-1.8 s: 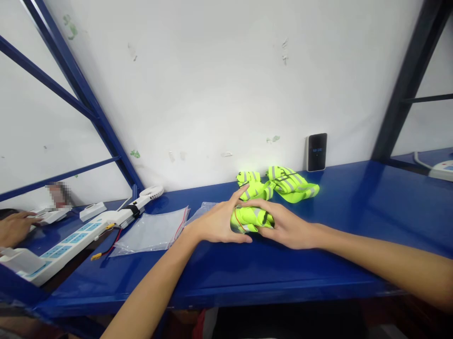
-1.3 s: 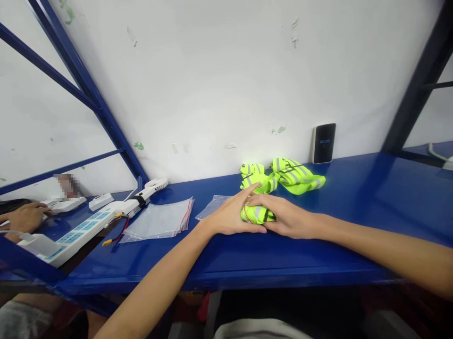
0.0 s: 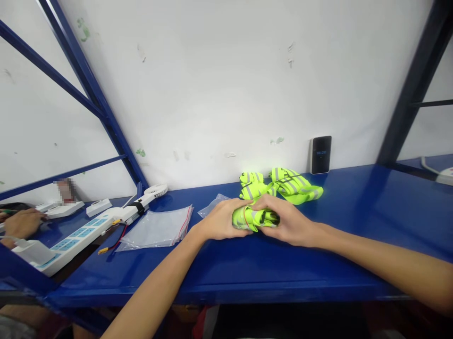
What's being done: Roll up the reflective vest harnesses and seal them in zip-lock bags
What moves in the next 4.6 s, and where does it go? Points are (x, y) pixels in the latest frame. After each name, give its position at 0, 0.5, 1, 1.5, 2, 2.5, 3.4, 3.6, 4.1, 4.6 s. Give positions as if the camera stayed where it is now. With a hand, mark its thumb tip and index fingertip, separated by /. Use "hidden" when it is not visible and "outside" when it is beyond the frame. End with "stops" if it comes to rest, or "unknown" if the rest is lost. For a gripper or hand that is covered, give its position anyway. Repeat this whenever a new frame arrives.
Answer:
rolled neon reflective vest harness: (253, 218) (258, 209) (256, 209) (256, 210) (257, 213) (249, 210) (246, 203) (241, 212) (249, 211) (253, 214)
clear zip-lock bag: (218, 208) (223, 202) (223, 205) (223, 206) (224, 207) (225, 207) (233, 204) (241, 207) (248, 207) (254, 211)
left hand: (252, 234)/(254, 204) (255, 224)/(253, 197) (255, 221)/(253, 201) (250, 222)/(252, 203) (258, 224)/(257, 202) (253, 221)/(255, 205) (244, 203)/(248, 200) (241, 198)/(247, 197) (247, 205)/(250, 198) (253, 215)/(257, 201)
right hand: (264, 226)/(256, 214) (265, 214)/(260, 201) (262, 215)/(255, 203) (263, 214)/(252, 200) (264, 217)/(250, 207) (263, 217)/(251, 203) (269, 209)/(258, 192) (260, 211)/(259, 176) (260, 201)/(251, 197) (257, 204)/(249, 201)

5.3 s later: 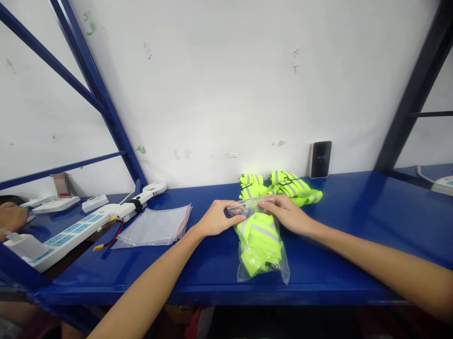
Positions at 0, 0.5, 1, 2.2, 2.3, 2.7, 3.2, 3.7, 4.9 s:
rolled neon reflective vest harness: (260, 243) (262, 245) (262, 244) (270, 262) (285, 265) (280, 257) (273, 257) (190, 183) (186, 185)
clear zip-lock bag: (260, 241) (263, 242) (262, 243) (272, 254) (287, 255) (279, 248) (272, 248) (189, 184) (189, 184)
neon reflective vest harness with black buckle: (255, 192) (255, 192) (255, 192) (255, 192) (255, 192) (255, 192) (255, 192) (255, 192) (247, 204)
left hand: (245, 217)/(245, 214) (238, 204)/(236, 211) (237, 203)/(237, 211) (242, 207)/(240, 216) (249, 207)/(244, 217) (238, 214)/(235, 224) (228, 213)/(227, 221) (154, 180)/(155, 184) (235, 212)/(241, 197)
right hand: (260, 203)/(253, 209) (263, 201)/(259, 186) (243, 202)/(242, 206) (257, 208)/(267, 215) (272, 211)/(284, 218) (297, 212)/(306, 217) (283, 208)/(308, 217) (210, 169)/(204, 174) (252, 206)/(249, 210)

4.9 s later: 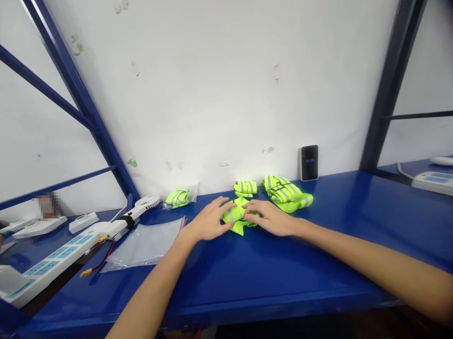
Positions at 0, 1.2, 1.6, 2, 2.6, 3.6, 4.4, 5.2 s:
neon reflective vest harness with black buckle: (239, 216) (241, 248) (251, 251) (252, 247) (257, 245) (252, 254) stops
left hand: (230, 222)/(235, 206) (230, 205)/(239, 203) (235, 218)/(235, 196) (225, 204)/(225, 194) (235, 212)/(238, 204) (235, 215)/(235, 210) (244, 218)/(246, 210) (242, 218)/(247, 214)
right hand: (246, 215)/(244, 219) (251, 224)/(240, 214) (253, 200)/(250, 194) (249, 210)/(240, 211) (250, 202)/(254, 209) (251, 218)/(241, 211) (247, 215)/(240, 210) (248, 220)/(241, 215)

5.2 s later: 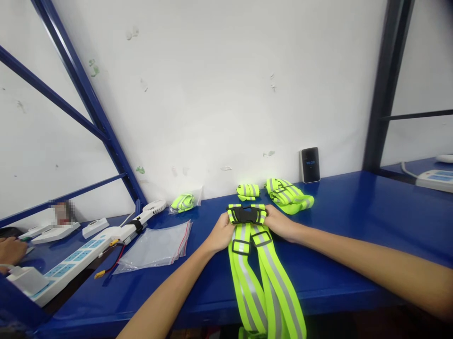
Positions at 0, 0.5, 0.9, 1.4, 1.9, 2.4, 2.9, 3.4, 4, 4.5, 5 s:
left hand: (245, 220)/(250, 217) (249, 221)/(252, 216) (250, 222)/(252, 216) (245, 220)/(252, 214) (248, 225)/(250, 217) (246, 222)/(244, 218) (246, 218)/(243, 209) (247, 223)/(246, 206) (238, 207)/(244, 203) (239, 209)/(235, 196) (244, 217)/(240, 204)
right hand: (251, 222)/(244, 217) (253, 220)/(244, 217) (255, 219)/(245, 216) (255, 217)/(247, 217) (252, 220)/(244, 211) (248, 219)/(240, 207) (246, 217)/(240, 208) (248, 214)/(241, 205) (250, 212)/(244, 201) (252, 218)/(245, 203) (251, 207)/(246, 202)

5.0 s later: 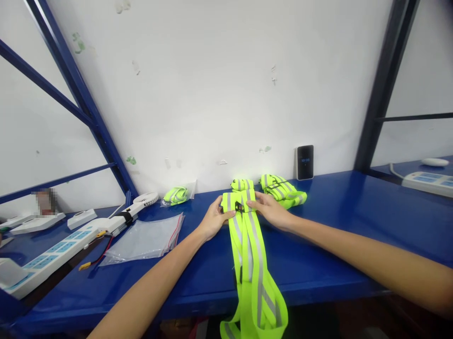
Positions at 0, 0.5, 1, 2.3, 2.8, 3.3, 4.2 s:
left hand: (237, 211)/(233, 198) (239, 212)/(233, 200) (235, 214)/(231, 208) (228, 200)/(229, 199) (228, 200)/(230, 199) (236, 209)/(233, 199) (235, 208)/(231, 196)
right hand: (245, 202)/(240, 196) (243, 212)/(239, 204) (247, 217)/(238, 197) (242, 209)/(237, 191) (243, 207)/(240, 196) (244, 214)/(237, 195) (245, 216)/(236, 194)

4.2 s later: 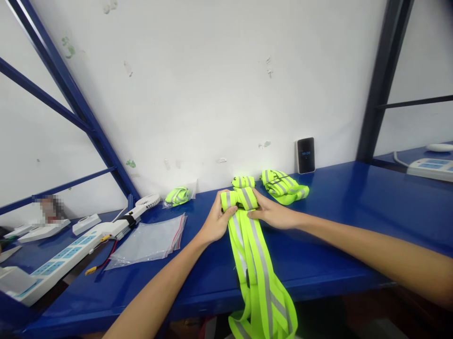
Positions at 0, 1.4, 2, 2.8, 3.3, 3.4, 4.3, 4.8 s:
neon reflective vest harness with black buckle: (248, 237) (241, 241) (246, 239) (239, 240) (242, 233) (239, 227) (240, 219) (239, 217)
left hand: (236, 206)/(232, 194) (235, 207)/(233, 198) (241, 211)/(238, 199) (235, 210)/(235, 200) (238, 217)/(232, 190) (238, 212)/(233, 191) (232, 206)/(229, 197) (233, 205)/(228, 193)
right hand: (247, 213)/(237, 191) (244, 200)/(236, 202) (248, 215)/(236, 194) (248, 195)/(235, 206) (246, 209)/(241, 193) (246, 211)/(242, 191) (244, 208)/(234, 206) (243, 216)/(236, 208)

